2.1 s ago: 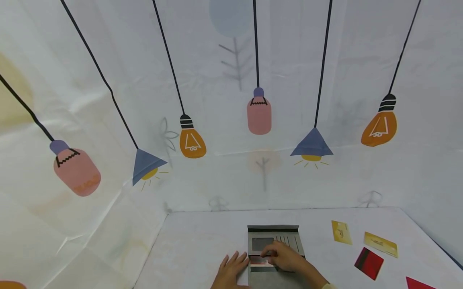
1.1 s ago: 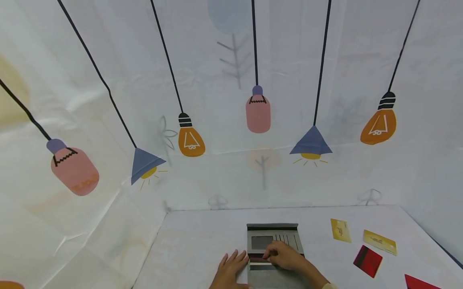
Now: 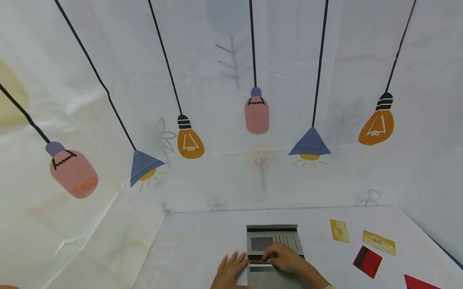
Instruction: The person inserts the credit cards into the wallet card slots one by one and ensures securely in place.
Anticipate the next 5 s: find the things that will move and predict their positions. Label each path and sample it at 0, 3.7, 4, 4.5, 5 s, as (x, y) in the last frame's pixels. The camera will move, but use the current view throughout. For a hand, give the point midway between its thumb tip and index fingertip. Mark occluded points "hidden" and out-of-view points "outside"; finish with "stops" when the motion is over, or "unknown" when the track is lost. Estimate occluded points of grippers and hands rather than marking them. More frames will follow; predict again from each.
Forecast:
bright red card with black stripe: (419, 283) (407, 274) (371, 266) (306, 255) (283, 254)

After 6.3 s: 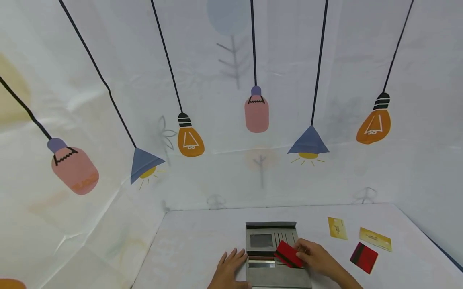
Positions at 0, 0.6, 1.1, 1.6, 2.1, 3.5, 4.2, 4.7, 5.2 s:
bright red card with black stripe: (289, 254) (291, 257) (291, 258) (290, 259) (290, 260) (289, 263) stops
right hand: (297, 258) (297, 257) (296, 259) (295, 261) (294, 263) (293, 264) (289, 278) (288, 281) (286, 283)

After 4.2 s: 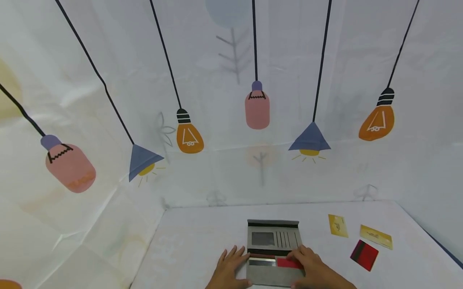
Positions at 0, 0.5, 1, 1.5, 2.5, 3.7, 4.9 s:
right hand: (290, 276) (288, 279) (287, 281) (282, 281) (281, 280) (319, 259) (363, 256)

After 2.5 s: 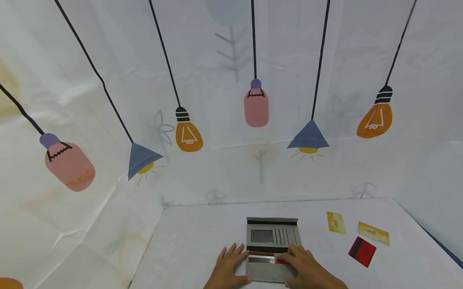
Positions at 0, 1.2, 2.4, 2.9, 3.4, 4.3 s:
red card with black stripe: (362, 252) (362, 252) (361, 252) (364, 253) (368, 254) (290, 243)
right hand: (280, 277) (318, 255) (361, 252) (366, 248) (370, 246) (300, 246)

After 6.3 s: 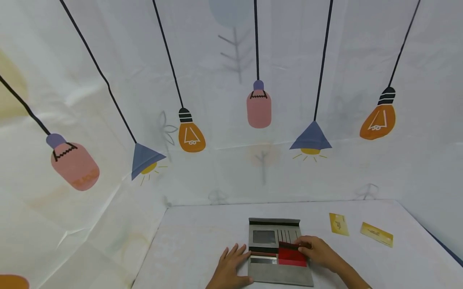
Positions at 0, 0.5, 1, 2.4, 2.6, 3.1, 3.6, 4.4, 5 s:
red card with black stripe: (292, 251) (291, 253) (291, 251) (292, 247) (290, 243) (289, 241) (290, 251) stops

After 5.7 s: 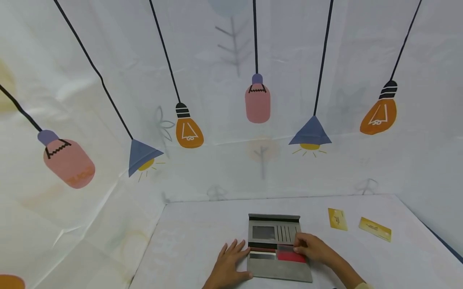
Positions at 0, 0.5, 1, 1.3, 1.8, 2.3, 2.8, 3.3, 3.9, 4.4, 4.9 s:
right hand: (297, 254) (294, 256) (298, 256) (299, 257) (295, 259) (295, 259) (309, 238) (343, 223) (345, 226) (346, 218) (343, 217)

